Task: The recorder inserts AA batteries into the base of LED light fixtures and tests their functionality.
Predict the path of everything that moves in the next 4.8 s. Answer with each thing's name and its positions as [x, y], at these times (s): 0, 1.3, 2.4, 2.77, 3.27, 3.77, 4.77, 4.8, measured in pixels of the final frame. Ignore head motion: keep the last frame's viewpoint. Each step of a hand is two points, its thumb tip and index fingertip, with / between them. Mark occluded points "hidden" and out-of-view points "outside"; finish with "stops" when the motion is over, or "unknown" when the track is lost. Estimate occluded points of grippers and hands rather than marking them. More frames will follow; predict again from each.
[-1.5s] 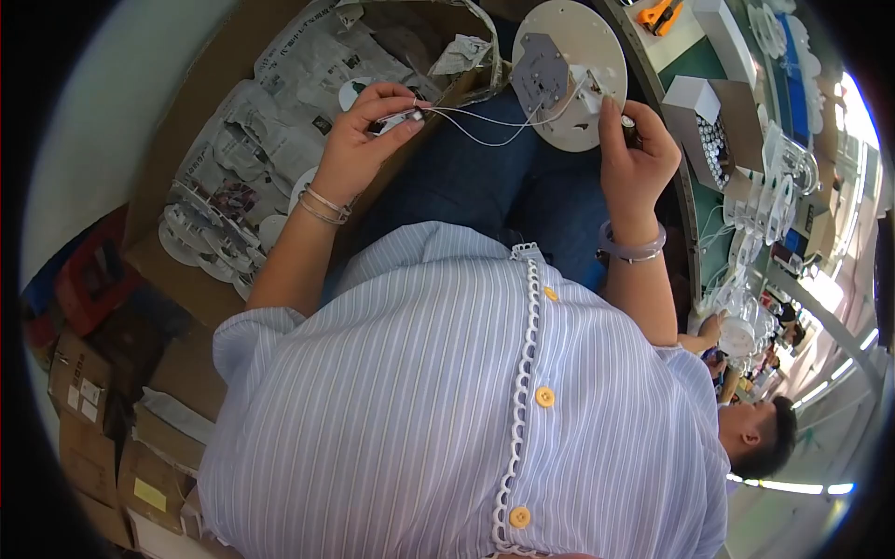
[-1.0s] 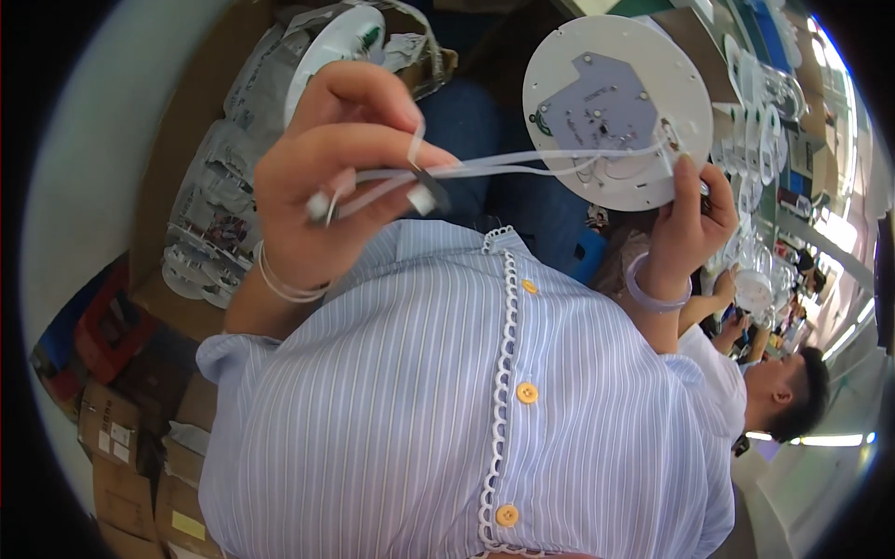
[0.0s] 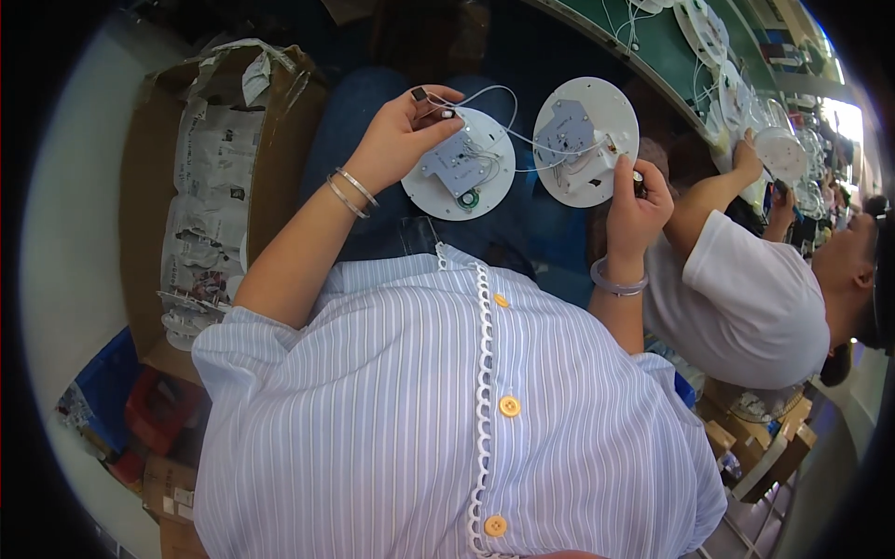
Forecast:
round white LED base with circuit board and wires: [586, 141] [629, 107] [570, 61] [517, 76] [504, 47] [510, 48] [499, 47] [499, 45]
round white LED base with circuit board and wires: [457, 165] [444, 158] [267, 90] [272, 61] stops
gold and blue AA battery: hidden hidden hidden hidden [617, 71] [590, 37] outside outside
left hand: [459, 124]/[461, 110] [419, 119]/[416, 120] [219, 127]/[214, 134] [485, 93]/[532, 44] [465, 29]/[469, 36] [477, 36]/[474, 36] [461, 25]/[467, 38] [457, 22]/[464, 35]
right hand: [623, 160]/[621, 161] [703, 157]/[692, 146] [663, 93]/[651, 85] [611, 74]/[601, 83] [632, 65]/[601, 51] [593, 50]/[591, 30] [577, 41]/[587, 24] [585, 47]/[595, 34]

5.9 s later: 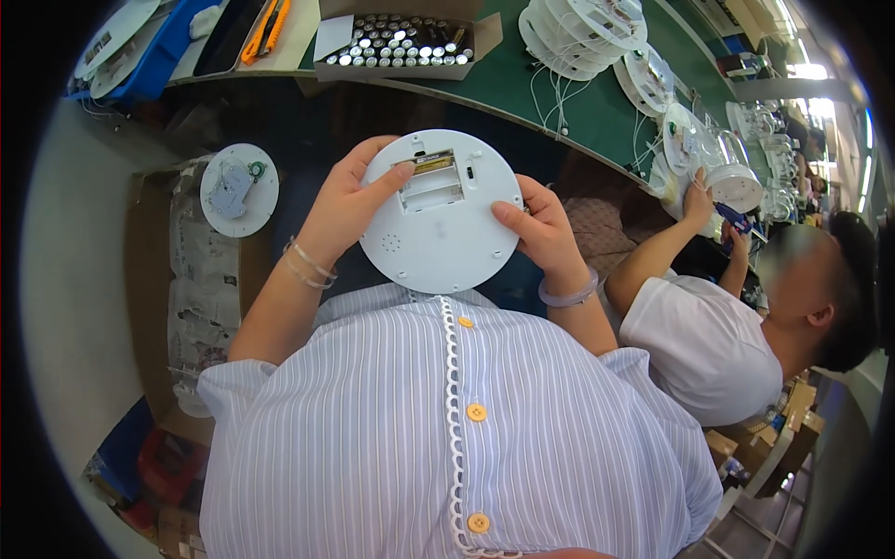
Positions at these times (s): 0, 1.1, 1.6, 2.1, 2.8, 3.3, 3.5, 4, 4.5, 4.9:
round white LED base with circuit board and wires: [441, 211] [451, 202] [459, 205] [439, 203] [449, 212] [452, 217] [439, 221] [426, 193] [412, 171] [423, 164]
gold and blue AA battery: [432, 164] [453, 158] [459, 161] [440, 153] [452, 165] [455, 173] [443, 179] [423, 148] [395, 128] [406, 122]
gold and blue AA battery: hidden [485, 175] [463, 174] [455, 166] [480, 183] [457, 187] [444, 194] [424, 162] [401, 142] [414, 134]
gold and blue AA battery: hidden hidden hidden hidden hidden hidden hidden hidden [487, 45] [462, 137]
left hand: [409, 170]/[409, 148] [429, 179]/[433, 163] [430, 180]/[437, 163] [411, 169]/[420, 159] [425, 186]/[433, 169] [424, 191]/[431, 173] [418, 199]/[423, 178] [395, 171]/[404, 152] [374, 159]/[383, 143] [391, 153]/[396, 137]
right hand: [497, 210]/[481, 184] [499, 190]/[495, 165] [492, 174]/[511, 136] [461, 185]/[479, 132] [493, 198]/[492, 174] [481, 187]/[486, 150] [462, 191]/[469, 164] [467, 108]/[479, 78] [496, 42]/[496, 43] [474, 141]/[468, 133]

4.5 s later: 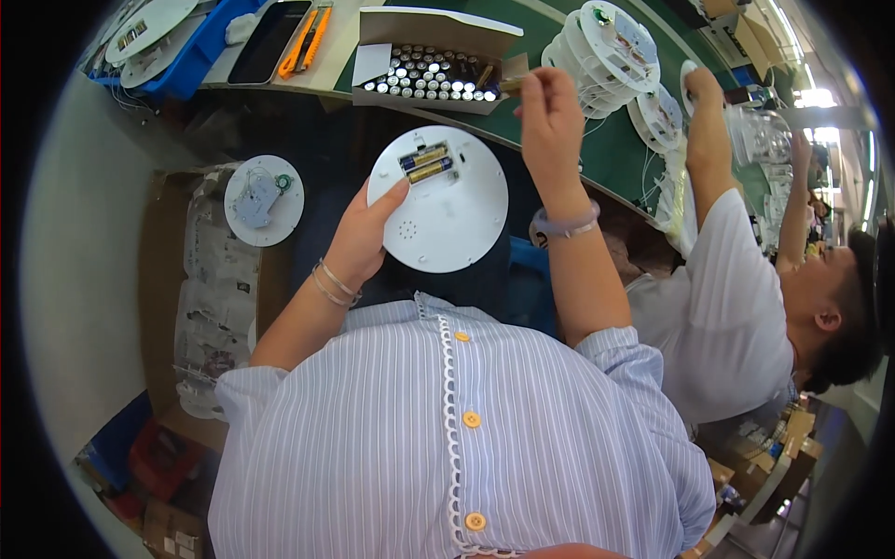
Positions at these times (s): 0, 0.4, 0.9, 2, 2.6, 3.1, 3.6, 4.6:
round white LED base with circuit board and wires: [438, 198] [448, 193] [455, 201] [459, 219] [421, 199] [405, 181] [406, 224] hidden
gold and blue AA battery: [424, 157] [435, 151] [446, 161] [444, 175] [401, 156] [382, 145] [416, 171] hidden
gold and blue AA battery: [429, 170] [442, 164] [453, 171] [447, 191] [407, 169] [391, 156] [415, 181] hidden
gold and blue AA battery: [515, 84] [487, 170] [456, 181] [450, 207] [414, 182] [398, 169] hidden hidden
left hand: [404, 184]/[411, 169] [420, 181]/[424, 164] [417, 180]/[430, 173] [430, 210]/[423, 174] [401, 193]/[395, 168] [374, 171]/[363, 155] [382, 179]/[430, 181] unknown
right hand: [524, 82]/[523, 82] [499, 175]/[493, 166] [458, 215]/[443, 186] [507, 224]/[506, 204] [503, 169]/[504, 152] [471, 94]/[472, 86] [458, 231]/[459, 151] [386, 222]/[347, 222]

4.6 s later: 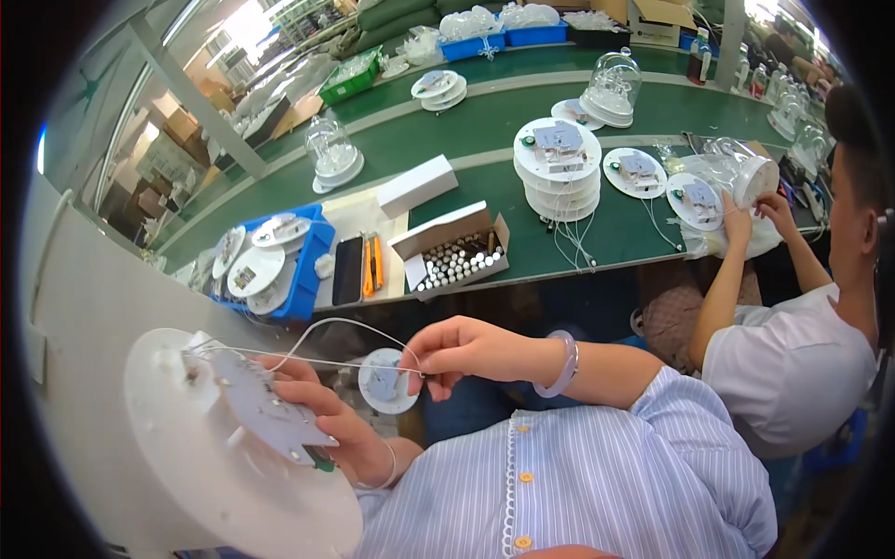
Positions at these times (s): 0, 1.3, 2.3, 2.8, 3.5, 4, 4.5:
round white LED base with circuit board and wires: [240, 440] [258, 473] [500, 289] [518, 293] [527, 333] stops
left hand: [257, 449]/[248, 355] [309, 551]/outside [477, 325]/[527, 330] [470, 321]/[489, 318] [486, 344]/[504, 347] stops
right hand: [424, 367]/[410, 373] [345, 403]/[318, 328] [565, 264]/[548, 270] [587, 309]/[568, 320] [572, 222]/[580, 223] [571, 208]/[580, 211] [571, 189]/[578, 191]

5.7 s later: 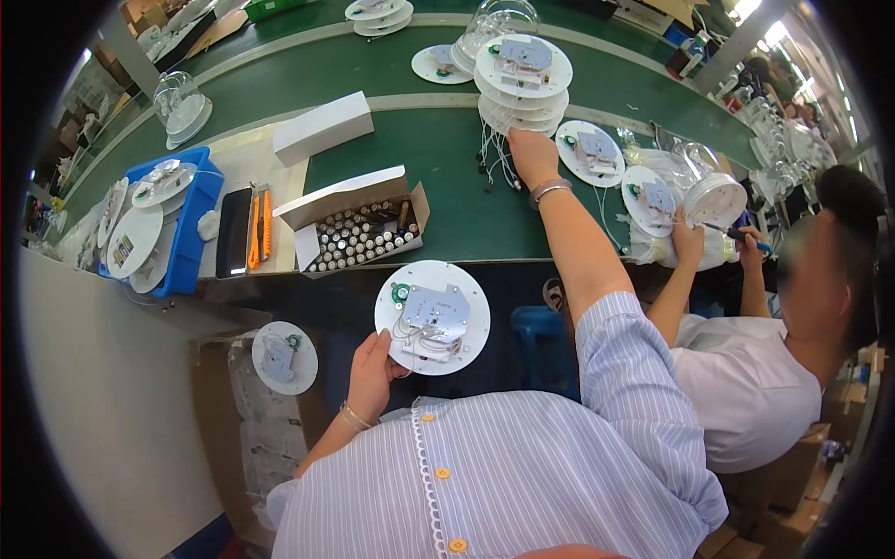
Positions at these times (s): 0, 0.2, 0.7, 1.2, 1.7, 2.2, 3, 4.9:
round white LED base with circuit board and wires: [432, 317] [424, 320] [427, 317] [422, 323] [433, 302] [510, 255] [487, 208] [487, 208]
round white LED base with circuit board and wires: [284, 358] [284, 358] [284, 358] [284, 358] [284, 358] [284, 358] [284, 358] [498, 269]
stack of round white LED bases: [523, 85] [522, 84] [518, 88] [514, 119] stops
left hand: [384, 332]/[402, 330] [379, 336]/[399, 333] [381, 330]/[402, 331] [376, 337]/[395, 334] [390, 315]/[412, 312] [458, 278]/[478, 281] [388, 355]/[402, 348] [385, 365]/[386, 342]
right hand: [512, 139]/[517, 142] [516, 144]/[516, 144] [510, 146]/[514, 151] [472, 150]/[463, 149] [503, 183]/[498, 196] [560, 248]/[561, 242] [428, 229]/[423, 216] [565, 270]/[541, 248]

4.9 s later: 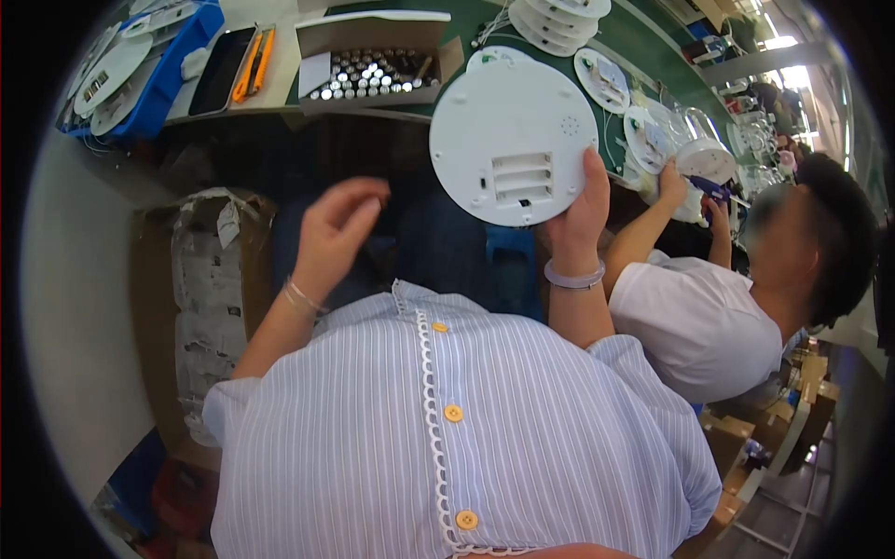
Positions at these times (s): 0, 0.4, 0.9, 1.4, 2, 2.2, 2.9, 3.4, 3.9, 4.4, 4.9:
round white LED base with circuit board and wires: [513, 143] [426, 161] [437, 160] [438, 169] [400, 168] [371, 160] [357, 153] [375, 150] [394, 159] [412, 152] [354, 170]
gold and blue AA battery: hidden [526, 173] [492, 184] [447, 179] [400, 179] [373, 166] [356, 160] [369, 158] [395, 169] [410, 165] [352, 176]
gold and blue AA battery: hidden hidden hidden hidden hidden hidden [429, 90] [390, 156] [393, 184] [415, 179] [359, 190]
left hand: [375, 212]/[382, 187] [400, 176]/[407, 156] [398, 154]/[419, 147] [392, 161]/[417, 156] [360, 177]/[376, 166] [329, 169]/[345, 157] [308, 171]/[324, 150] [325, 159]/[344, 143] [343, 159]/[366, 146] [392, 180]/[385, 149] [344, 191]/[336, 160]
right hand: [587, 153]/[563, 132] [528, 164]/[516, 149] [490, 192]/[500, 170] [482, 174]/[513, 126] [421, 170]/[455, 118] [410, 149]/[434, 100] [429, 92]/[435, 94] [407, 166]/[397, 129] [443, 159]/[457, 123] [470, 158]/[456, 150] [440, 109]/[437, 97]

